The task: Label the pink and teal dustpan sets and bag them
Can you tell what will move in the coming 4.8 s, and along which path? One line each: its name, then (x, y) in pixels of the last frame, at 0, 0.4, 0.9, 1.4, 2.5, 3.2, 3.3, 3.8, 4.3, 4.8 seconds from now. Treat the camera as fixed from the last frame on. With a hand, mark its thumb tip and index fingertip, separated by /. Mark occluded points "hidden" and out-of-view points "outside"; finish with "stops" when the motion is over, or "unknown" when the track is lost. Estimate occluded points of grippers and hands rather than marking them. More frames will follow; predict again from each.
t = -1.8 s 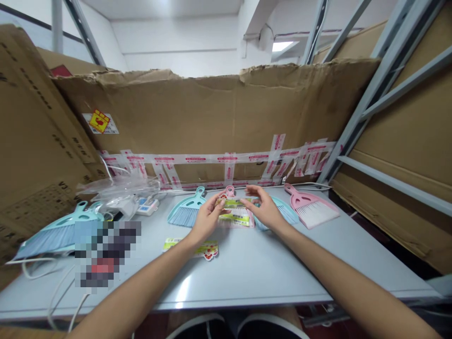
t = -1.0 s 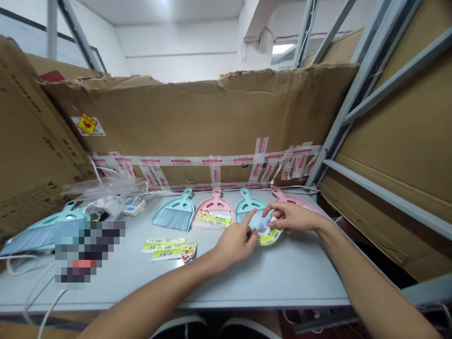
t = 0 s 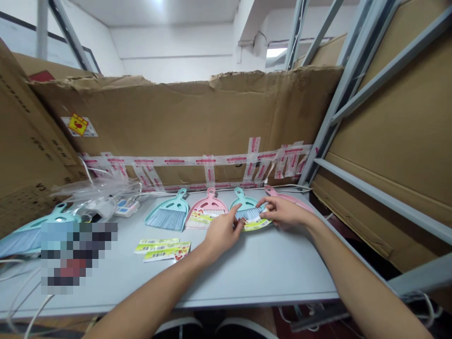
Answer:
green and white label card: (256, 224) (252, 220) stops
green and white label card: (167, 253) (167, 253) (167, 253) (167, 253) hidden (186, 221) (185, 216) (178, 222) (166, 214) (155, 236)
left hand: (243, 220)/(242, 205) (238, 217)/(238, 205) (239, 214)/(238, 205) (235, 213)/(239, 208) unknown
right hand: (259, 217)/(258, 210) (259, 214)/(257, 208) (259, 210)/(255, 204) (263, 202)/(261, 199) (258, 199)/(256, 199) (193, 213)/(195, 203) (194, 216)/(198, 205) (193, 220)/(196, 212) (170, 226)/(176, 220) (168, 241)/(164, 243)

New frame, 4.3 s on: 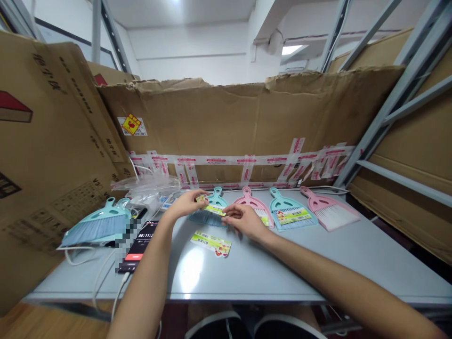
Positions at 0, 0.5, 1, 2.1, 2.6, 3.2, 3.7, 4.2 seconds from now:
green and white label card: (214, 209) (205, 230) (205, 228) (208, 222) (211, 216) stops
left hand: (211, 203)/(210, 197) (197, 223)/(203, 211) (199, 223)/(201, 218) (201, 218)/(199, 214) (200, 214)/(199, 209) (200, 212)/(199, 207) (201, 203)/(197, 203) (204, 195)/(203, 198)
right hand: (221, 221)/(223, 215) (217, 235)/(215, 237) (217, 233)/(214, 235) (221, 225)/(218, 226) (225, 218)/(222, 220) (226, 218)/(225, 220) (227, 220)/(222, 214) (218, 254)/(216, 248)

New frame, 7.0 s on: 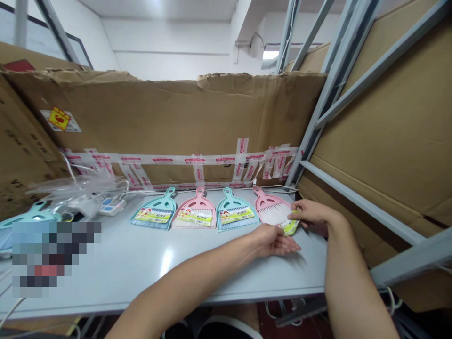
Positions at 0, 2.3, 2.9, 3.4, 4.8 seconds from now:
green and white label card: (288, 226) (281, 218) (278, 212) (268, 204) (268, 204)
left hand: (282, 234)/(297, 241) (278, 223)/(286, 226) (283, 225)/(285, 224) (303, 249)/(305, 252) (179, 210)/(178, 216)
right hand: (284, 219)/(293, 216) (282, 209)/(293, 212) (280, 209)/(289, 212) unknown

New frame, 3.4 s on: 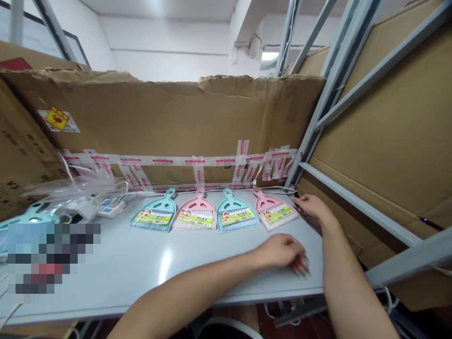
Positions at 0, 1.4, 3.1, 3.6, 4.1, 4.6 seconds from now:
clear plastic bag: hidden hidden (77, 192) (83, 191) (80, 182) (188, 191)
left hand: (303, 251)/(305, 254) (179, 212)/(178, 218) (147, 180)/(125, 172) (137, 175)/(118, 178) (153, 188)/(129, 168) (194, 262)/(207, 220)

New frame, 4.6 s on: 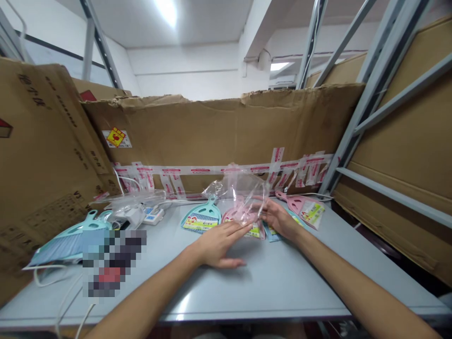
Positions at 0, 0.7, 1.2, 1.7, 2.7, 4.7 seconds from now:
teal dustpan and brush set: (275, 226) (275, 226) (275, 226) (275, 226) (280, 220) (266, 245)
green and white label card: (280, 226) (280, 226) (280, 226) (280, 226) (285, 227) (274, 248)
clear plastic bag: (239, 196) (248, 214) (242, 223) (242, 223) (218, 200) (227, 233)
left hand: (244, 269)/(254, 226) (222, 209)/(217, 196) (232, 218)/(229, 214) (232, 218)/(229, 215) (214, 203)/(211, 200) (238, 231)/(233, 229)
right hand: (265, 203)/(254, 199) (264, 204)/(258, 211) (261, 200)/(258, 208) (274, 192)/(268, 198) (285, 205)/(278, 206) (257, 214)/(255, 213)

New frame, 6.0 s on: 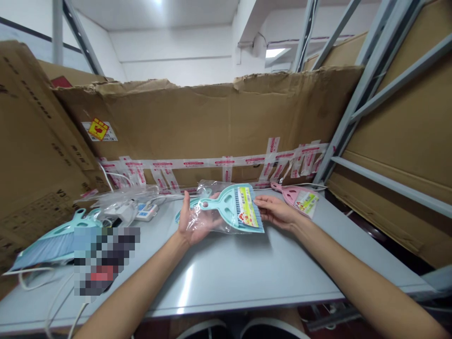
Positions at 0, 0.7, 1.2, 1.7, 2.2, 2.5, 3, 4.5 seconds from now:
teal dustpan and brush set: (234, 207) (231, 197) (223, 201) (224, 203) (222, 201) (220, 202) (251, 237) (240, 205)
green and white label card: (246, 207) (240, 201) (231, 205) (228, 209) (226, 203) (223, 204) (251, 242) (232, 202)
clear plastic bag: (214, 207) (219, 193) (214, 195) (219, 200) (221, 200) (220, 200) (251, 241) (237, 208)
right hand: (252, 203)/(253, 204) (248, 200)/(251, 199) (245, 208)/(244, 191) (243, 216)/(229, 212) (241, 216)/(225, 208) (243, 218)/(228, 208) (253, 199)/(248, 197) (260, 190)/(262, 192)

